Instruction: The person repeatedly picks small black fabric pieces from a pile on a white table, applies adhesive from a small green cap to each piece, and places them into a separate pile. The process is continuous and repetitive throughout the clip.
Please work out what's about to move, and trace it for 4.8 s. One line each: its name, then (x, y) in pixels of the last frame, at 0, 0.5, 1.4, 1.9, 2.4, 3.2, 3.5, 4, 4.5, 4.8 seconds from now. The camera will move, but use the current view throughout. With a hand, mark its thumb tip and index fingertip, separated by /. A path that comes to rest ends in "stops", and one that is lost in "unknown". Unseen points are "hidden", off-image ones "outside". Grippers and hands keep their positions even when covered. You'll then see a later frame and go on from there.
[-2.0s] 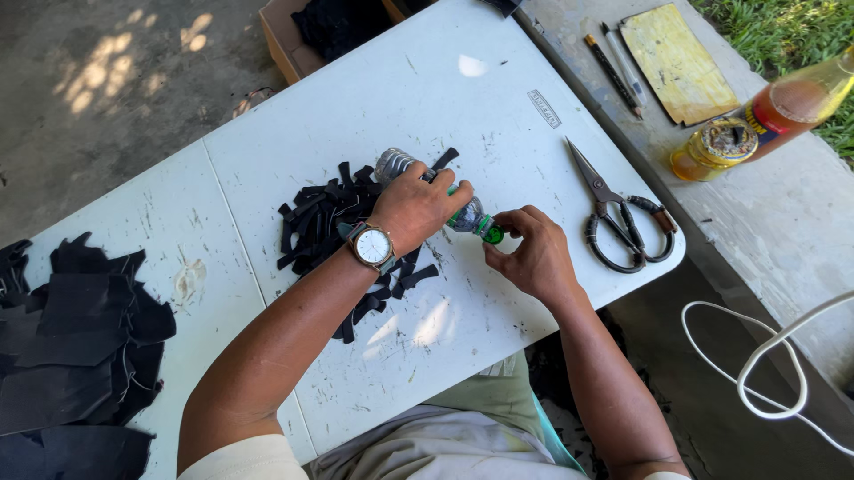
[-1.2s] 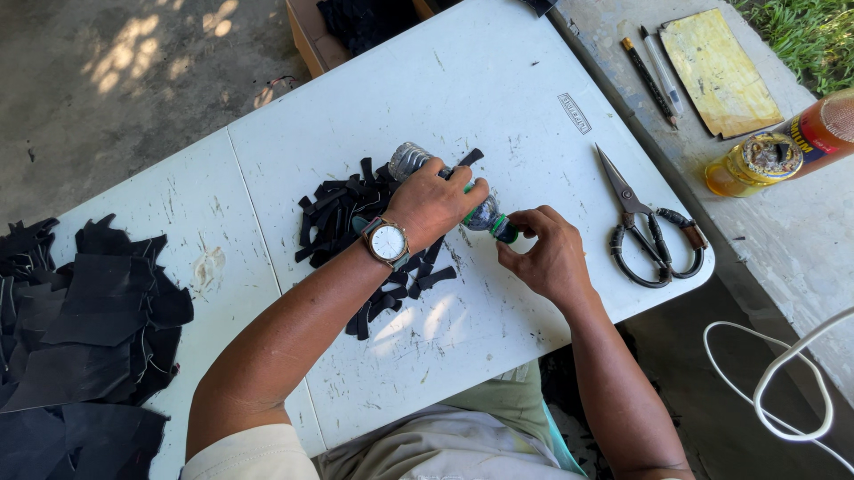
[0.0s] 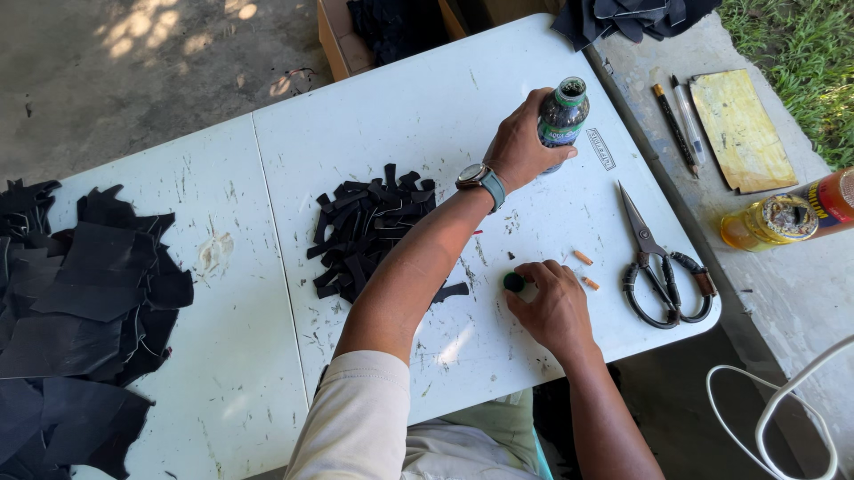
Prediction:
plastic bottle with green label: (560, 120) (556, 117) (649, 47) (668, 30) (651, 66) stops
small orange applicator: (590, 283) (590, 283) (590, 283) (590, 283) (590, 283) hidden hidden hidden (537, 323) (538, 318)
small black fabric strip: hidden hidden hidden hidden hidden hidden hidden hidden (429, 339) (440, 307)
left hand: (575, 150)/(557, 95) (568, 149)/(549, 95) (510, 157)/(493, 82) (368, 168)/(344, 115) (352, 239)/(326, 199) (434, 331)/(433, 323) (341, 316)/(337, 308) (379, 300)/(379, 289) (423, 345)/(424, 337) (425, 317)/(429, 297)
right hand: (511, 294)/(519, 272) (507, 298)/(516, 266) (634, 44)/(681, 20) (651, 32)/outside (639, 40)/outside (585, 306)/(577, 293) (593, 321)/(589, 298) (550, 344)/(551, 331) (539, 333)/(543, 323) (538, 328)/(537, 316)

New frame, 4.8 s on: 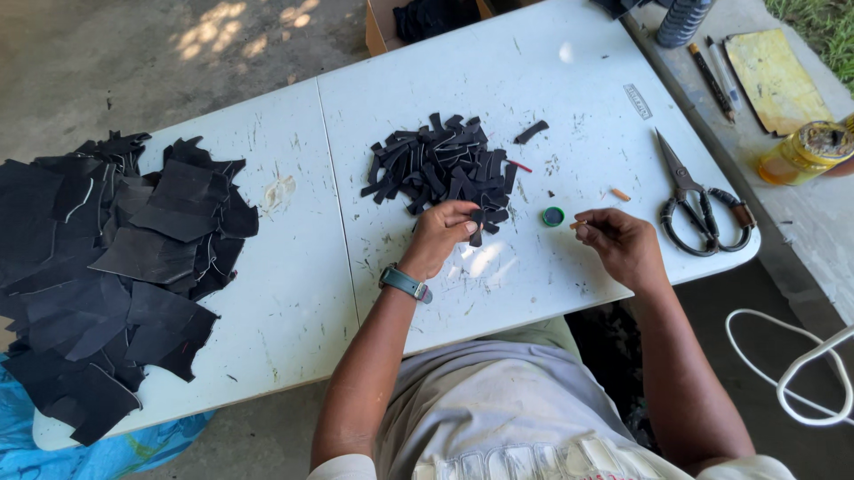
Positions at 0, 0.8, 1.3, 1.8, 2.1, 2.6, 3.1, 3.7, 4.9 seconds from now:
small orange applicator: (580, 224) hidden hidden hidden hidden hidden hidden hidden (507, 208)
small black fabric strip: (488, 216) (465, 265) (468, 268) (469, 268) (470, 268) (475, 270) (470, 236) (486, 223) (464, 234)
left hand: (474, 223)/(478, 208) (465, 260)/(468, 250) (469, 264)/(469, 255) (470, 263)/(470, 252) (472, 263)/(472, 255) (478, 266)/(478, 258) (474, 231)/(474, 221) (486, 218)/(481, 208) (462, 241)/(446, 220)
right hand: (581, 229)/(580, 221) (552, 207)/(548, 205) (556, 208)/(551, 209) (554, 208)/(550, 210) (550, 208)/(548, 212) (547, 227)/(543, 228) (552, 238)/(550, 239) (554, 244)/(551, 242) (516, 212)/(517, 200)

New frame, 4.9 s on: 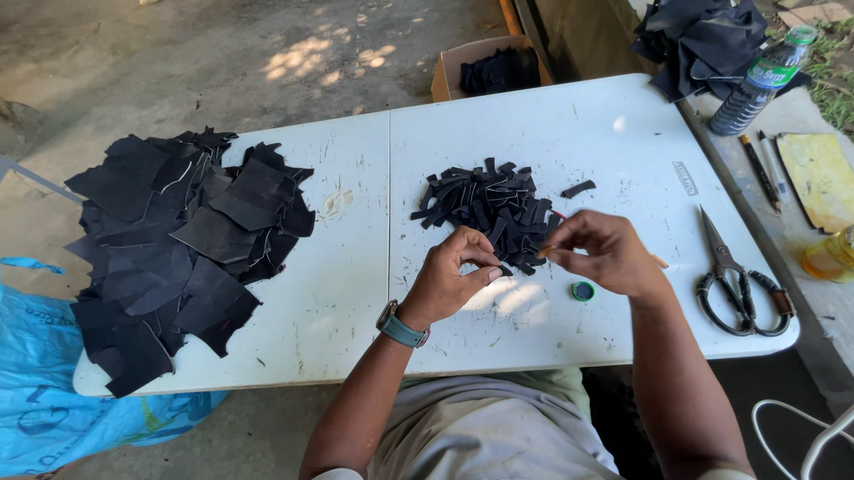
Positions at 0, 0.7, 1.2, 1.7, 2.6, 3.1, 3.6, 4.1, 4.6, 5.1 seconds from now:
small orange applicator: (546, 251) (502, 266) (501, 260) (490, 263) (584, 263) (561, 261) (534, 260) (509, 276) (512, 280) (515, 280)
small black fabric strip: (500, 268) (477, 265) (473, 271) (478, 273) (478, 277) (496, 284) (499, 275) (490, 273) (488, 272) (489, 264)
left hand: (498, 273)/(486, 252) (475, 269)/(458, 254) (463, 274)/(462, 254) (468, 276)/(469, 252) (468, 282)/(469, 258) (488, 294)/(487, 268) (490, 288)/(489, 258) (482, 284)/(481, 253) (479, 284)/(478, 253) (488, 277)/(474, 231)
right hand: (554, 255)/(556, 245) (506, 273)/(517, 249) (507, 269)/(526, 250) (494, 275)/(519, 259) (593, 266)/(587, 259) (581, 279)/(579, 275) (542, 269)/(564, 253) (511, 282)/(538, 265) (514, 288)/(540, 271) (522, 290)/(548, 272)

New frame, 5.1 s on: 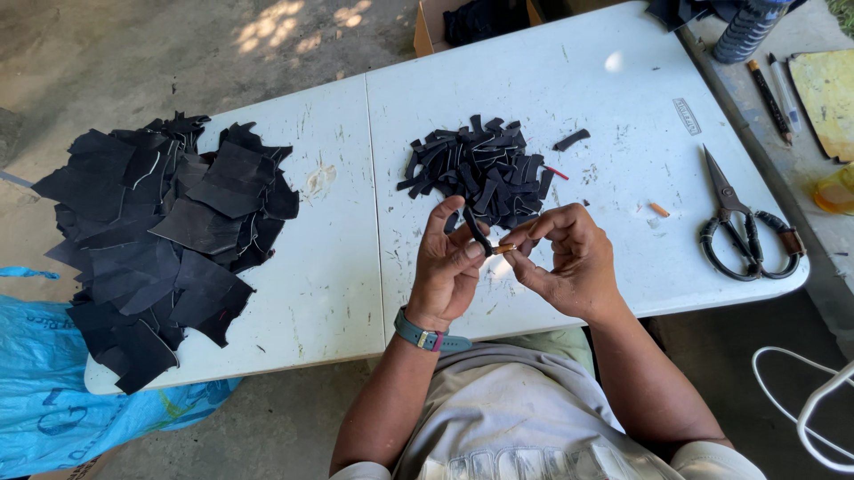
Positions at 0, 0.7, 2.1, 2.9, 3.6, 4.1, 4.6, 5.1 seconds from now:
small orange applicator: (504, 248) (501, 241) (506, 254) (503, 267) (533, 261) (534, 253) (535, 245) (512, 252)
small black fabric strip: (478, 233) (476, 246) (491, 257) (491, 268) (471, 258) (485, 262) (502, 265) (499, 258)
left hand: (477, 247)/(460, 199) (473, 249)/(465, 215) (478, 249)/(470, 210) (482, 258)/(477, 223) (461, 251)/(454, 218) (477, 254)/(469, 227) (494, 259)/(487, 225) (489, 248)/(482, 218)
right hand: (512, 257)/(538, 236) (504, 249)/(533, 229) (513, 262)/(537, 246) (508, 274)/(535, 262) (541, 272)/(553, 255) (580, 239)/(580, 225) (543, 251)/(571, 233) (518, 260)/(541, 241)

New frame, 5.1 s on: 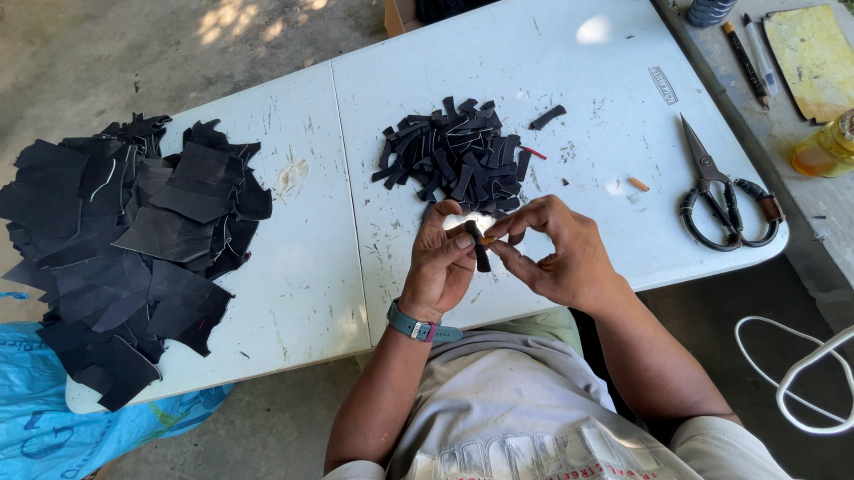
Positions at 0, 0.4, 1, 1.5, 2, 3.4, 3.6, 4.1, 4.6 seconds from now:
small orange applicator: (488, 241) (491, 268) (508, 247) (516, 217) (545, 205) (571, 200) (570, 206) (585, 200) (573, 211)
small black fabric strip: (478, 247) (472, 244) (422, 222) (390, 178) (370, 172) stops
tiny black fabric scrap: hidden hidden hidden hidden hidden (417, 130) (419, 131) (399, 66) hidden
pile of small black fabric strips: (452, 156) (452, 156) (452, 156) (452, 156) (452, 156) (452, 156) (452, 156) (452, 156) (508, 145)
left hand: (466, 237)/(457, 207) (462, 235)/(452, 206) (415, 220)/(402, 202) (384, 178)/(367, 168) (375, 162)/(360, 152) (435, 167)/(424, 146) (419, 137)/(414, 115) (407, 95)/(376, 62) (479, 169)/(469, 152)
right hand: (495, 248)/(516, 228) (500, 275)/(520, 258) (519, 251)/(526, 227) (522, 223)/(529, 199) (552, 212)/(565, 190) (575, 206)/(589, 185) (577, 211)/(590, 190) (589, 202)/(604, 184) (579, 215)/(591, 197)

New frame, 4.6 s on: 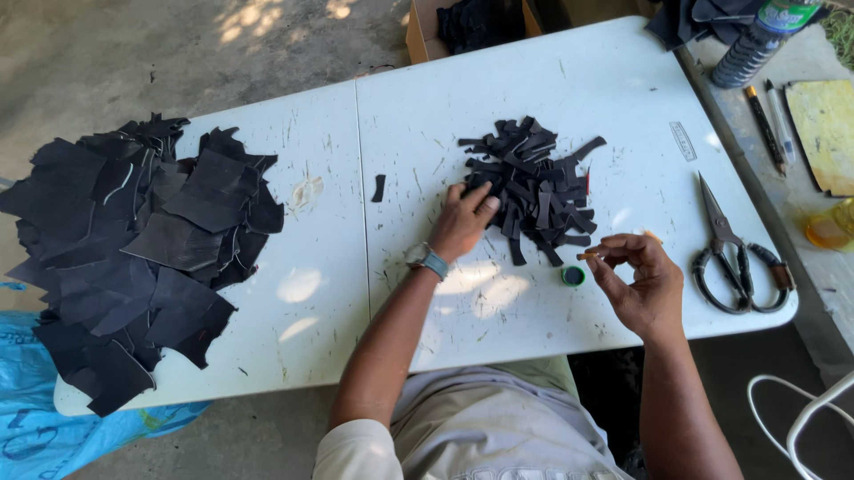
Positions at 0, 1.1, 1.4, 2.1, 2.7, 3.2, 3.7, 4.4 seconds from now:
small orange applicator: (587, 256) hidden hidden (595, 260) (580, 253) (553, 286) (539, 268) (525, 209)
small black fabric strip: hidden (487, 264) (503, 269) (533, 269) (557, 268) (538, 257) (524, 279) (515, 206)
left hand: (492, 198)/(482, 178) (484, 265)/(477, 250) (496, 274)/(496, 259) (528, 278)/(531, 254) (550, 280)/(554, 255) (531, 268)/(533, 241) (518, 289)/(520, 262) (510, 220)/(513, 189)
right hand: (593, 261)/(607, 245) (575, 271)/(572, 267) (577, 271)/(574, 266) (598, 266)/(613, 256) (582, 260)/(615, 251) (557, 298)/(579, 290) (543, 277)/(567, 270) (533, 223)/(540, 203)

